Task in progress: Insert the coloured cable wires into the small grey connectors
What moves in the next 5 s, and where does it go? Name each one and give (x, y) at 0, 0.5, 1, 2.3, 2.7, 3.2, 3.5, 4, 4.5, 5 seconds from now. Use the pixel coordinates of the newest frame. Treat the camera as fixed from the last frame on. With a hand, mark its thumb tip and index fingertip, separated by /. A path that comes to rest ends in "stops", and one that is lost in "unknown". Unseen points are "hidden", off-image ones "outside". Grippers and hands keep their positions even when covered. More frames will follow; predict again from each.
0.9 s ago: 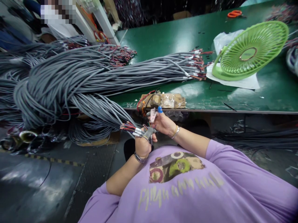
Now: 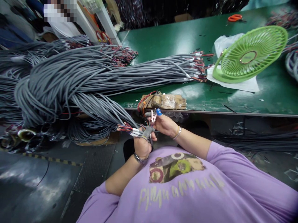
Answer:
bunch of grey cables with coloured wire ends: (137, 133) (140, 131) (140, 131) (139, 137) (142, 137) (140, 137) (141, 137) (139, 137) (141, 137) (139, 137)
left hand: (150, 127)/(150, 130) (152, 126)/(152, 129) (152, 126)/(152, 130) (151, 131)/(151, 134) (153, 133)/(152, 136) (151, 132)/(152, 137) (152, 133)/(153, 138) (150, 132)/(151, 136) (153, 133)/(153, 138) (151, 132)/(152, 139)
right hand: (155, 108)/(151, 117) (155, 106)/(151, 115) (156, 105)/(152, 113) (161, 111)/(154, 121) (151, 132)/(155, 130) (153, 131)/(156, 130) (154, 129)/(156, 129) (157, 126)/(155, 126) (152, 130)/(155, 130) (153, 127)/(156, 128)

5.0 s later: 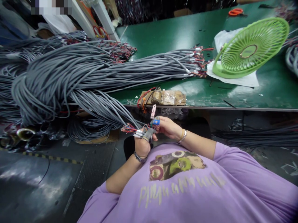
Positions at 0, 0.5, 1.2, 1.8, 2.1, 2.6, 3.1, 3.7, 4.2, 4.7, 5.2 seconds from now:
bunch of grey cables with coloured wire ends: (139, 133) (138, 125) (139, 125) (146, 133) (146, 133) (144, 134) (137, 131) (140, 125) (136, 128) (137, 127) (139, 126)
left hand: (151, 128)/(152, 135) (152, 121)/(153, 126) (153, 123)/(153, 127) (158, 130)/(158, 135) (159, 131)/(159, 136) (156, 131)/(157, 135) (150, 126)/(153, 129) (154, 121)/(155, 126) (151, 124)/(153, 128) (151, 121)/(153, 125) (152, 121)/(153, 126)
right hand: (153, 123)/(156, 124) (156, 107)/(154, 116) (157, 101)/(150, 111) (157, 126)/(159, 126) (156, 127)/(158, 127) (153, 128)/(156, 129) (157, 116)/(158, 119) (156, 101)/(150, 112) (157, 102)/(151, 113) (154, 108)/(153, 114) (156, 101)/(151, 110)

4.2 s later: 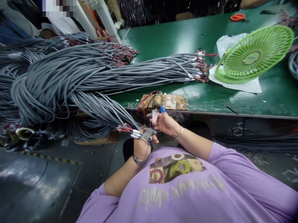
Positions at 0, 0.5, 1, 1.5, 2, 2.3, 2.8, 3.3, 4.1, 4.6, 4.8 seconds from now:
bunch of grey cables with coloured wire ends: (136, 133) (137, 132) (139, 131) (138, 135) (140, 135) (148, 138) (129, 146) (140, 146) (120, 142) (124, 141) (134, 139)
left hand: (152, 129)/(153, 133) (151, 126)/(154, 130) (153, 126)/(154, 130) (151, 130)/(154, 133) (152, 131)/(156, 131) (162, 138)/(160, 140) (137, 136)/(143, 133) (152, 142)/(153, 136) (115, 131)/(123, 134) (136, 135)/(140, 134) (146, 134)/(150, 128)
right hand: (158, 107)/(152, 117) (155, 113)/(154, 118) (157, 106)/(152, 114) (163, 107)/(155, 115) (167, 116)/(164, 119) (153, 141)/(155, 135) (164, 130)/(166, 131) (153, 139)/(154, 136) (154, 146)/(152, 147) (152, 144)/(150, 143) (150, 146)/(150, 146)

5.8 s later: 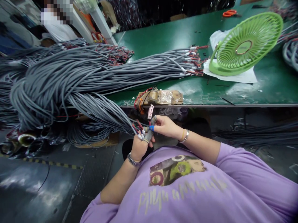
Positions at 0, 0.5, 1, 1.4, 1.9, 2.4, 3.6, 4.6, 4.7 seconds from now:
bunch of grey cables with coloured wire ends: (142, 134) (138, 132) (141, 131) (139, 134) (139, 133) (138, 133) (135, 133) stops
left hand: (152, 131)/(152, 139) (149, 126)/(151, 131) (151, 128)/(152, 135) (149, 128)/(152, 134) (150, 128)/(151, 135) (149, 128)/(151, 134) (145, 129)/(145, 136) stops

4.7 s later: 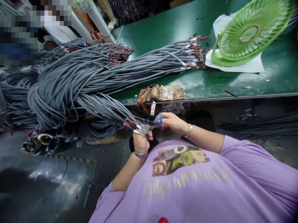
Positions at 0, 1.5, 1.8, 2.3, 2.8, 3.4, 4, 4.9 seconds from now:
bunch of grey cables with coloured wire ends: (138, 129) (143, 129) (145, 130) (145, 129) (141, 121) (143, 119) (140, 123) (140, 126)
left hand: (148, 125)/(147, 130) (154, 128)/(153, 134) (157, 129)/(155, 135) (156, 130)/(154, 136) (151, 122)/(150, 128) (153, 121)/(152, 126) (152, 121)/(150, 128) (151, 122)/(151, 128)
right hand: (156, 122)/(157, 121) (155, 120)/(155, 120) (154, 125)/(156, 123) (154, 119)/(155, 119) (151, 101)/(149, 111) (152, 100)/(150, 109) (152, 104)/(152, 110) (152, 102)/(151, 109)

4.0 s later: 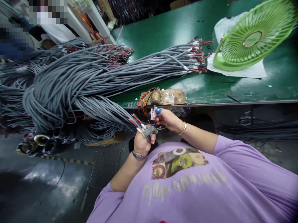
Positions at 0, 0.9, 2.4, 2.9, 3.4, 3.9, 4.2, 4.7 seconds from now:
right hand: (153, 108)/(153, 114) (153, 106)/(151, 114) (154, 107)/(151, 113) (154, 108)/(155, 115) (154, 103)/(151, 113) (157, 103)/(150, 113) (153, 109)/(151, 114) (153, 109)/(156, 115)

